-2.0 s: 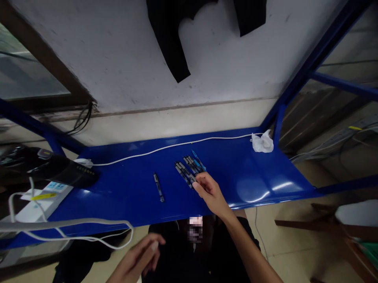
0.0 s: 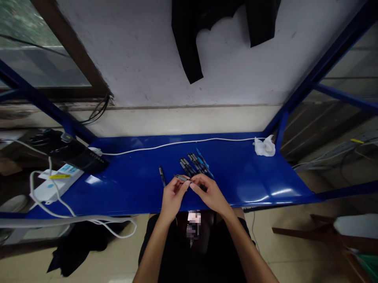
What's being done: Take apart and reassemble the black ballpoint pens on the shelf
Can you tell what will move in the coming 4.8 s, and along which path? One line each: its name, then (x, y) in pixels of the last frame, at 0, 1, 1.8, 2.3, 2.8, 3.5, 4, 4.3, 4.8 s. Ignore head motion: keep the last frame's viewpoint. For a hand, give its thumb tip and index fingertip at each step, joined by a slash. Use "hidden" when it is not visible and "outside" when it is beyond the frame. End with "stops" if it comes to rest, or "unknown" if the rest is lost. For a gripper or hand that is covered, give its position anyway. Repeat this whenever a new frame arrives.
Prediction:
right hand: (191, 185)/(191, 185) (192, 182)/(192, 189) (190, 184)/(192, 185) (191, 182)/(191, 187) (190, 184)/(192, 189) (191, 183)/(192, 190) (193, 182)/(195, 192) (191, 183)/(192, 188) (192, 184)/(194, 194)

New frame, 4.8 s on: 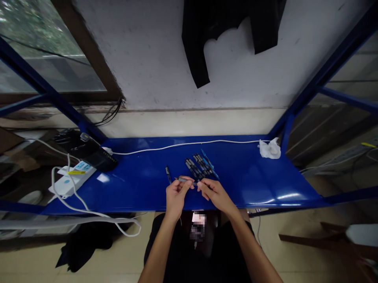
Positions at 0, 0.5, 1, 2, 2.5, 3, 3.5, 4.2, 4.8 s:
black ballpoint pen with grey grip: (193, 182) (194, 182) (194, 185) (227, 195) (226, 195) (215, 191) (191, 190) (172, 183) (185, 174)
left hand: (191, 180)/(191, 180) (191, 181)/(193, 182) (193, 184)/(197, 184) (187, 178)/(193, 180) (190, 180)/(194, 181) (214, 199)/(213, 193) (185, 176)/(187, 182) (176, 169)/(173, 164) (183, 164)/(187, 158)
right hand: (198, 183)/(199, 193) (200, 182)/(201, 194) (202, 180)/(201, 192) (240, 177)/(242, 186) (240, 177)/(241, 186) (235, 175)/(237, 188) (196, 190)/(195, 195) (185, 165)/(190, 167) (195, 148)/(193, 148)

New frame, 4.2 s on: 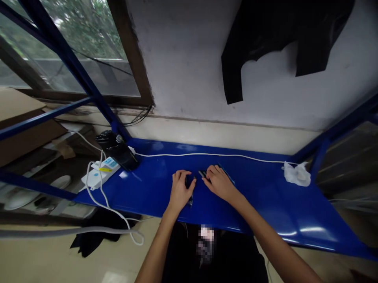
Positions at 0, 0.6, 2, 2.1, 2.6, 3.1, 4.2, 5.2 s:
black ballpoint pen with grey grip: (191, 195) (205, 186) stops
black ballpoint pen with grey grip: hidden (215, 159) (209, 161) (207, 163) (206, 165) (206, 165) (203, 166) (201, 167)
left hand: (193, 179)/(191, 173) (201, 175)/(205, 169) (207, 166)/(208, 160) (207, 164)/(208, 161) (204, 161)/(204, 159) (206, 164)/(205, 158) (204, 159)/(197, 171) (201, 157)/(194, 173)
right hand: (203, 177)/(207, 179) (216, 161)/(213, 160) (210, 164)/(212, 166) (208, 166)/(208, 167) (206, 168)/(206, 170) (206, 168)/(206, 169) (205, 169)/(203, 169) (205, 170)/(203, 170)

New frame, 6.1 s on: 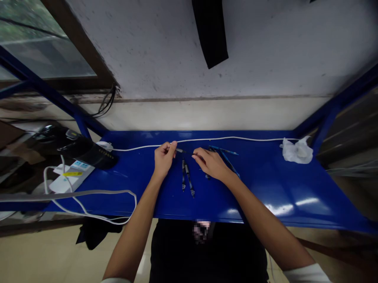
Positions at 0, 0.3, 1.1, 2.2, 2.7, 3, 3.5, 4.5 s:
black ballpoint pen with grey grip: (180, 151) (175, 149) (187, 154) stops
left hand: (176, 142)/(173, 155) (168, 139)/(169, 153) (192, 154)/(190, 153) stops

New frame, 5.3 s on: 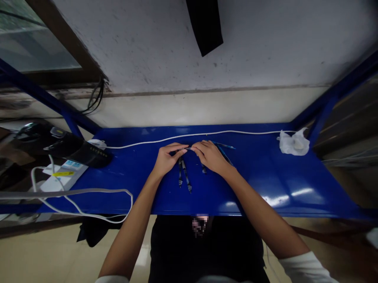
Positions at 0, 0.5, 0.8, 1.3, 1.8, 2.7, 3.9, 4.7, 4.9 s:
left hand: (187, 150)/(189, 146) (188, 150)/(189, 146) (188, 151)/(190, 146) (188, 151)/(189, 147) (188, 151)/(189, 147) (188, 151)/(190, 147) (185, 148)/(183, 142) (182, 146)/(181, 142) (181, 144)/(181, 143)

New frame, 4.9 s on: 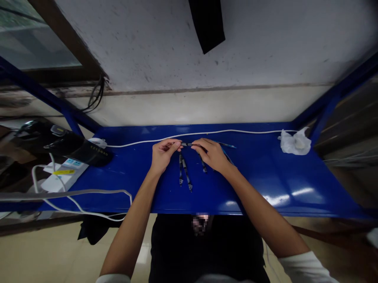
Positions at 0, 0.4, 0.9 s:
right hand: (193, 147)/(191, 147) (193, 145)/(194, 151) (201, 135)/(201, 137)

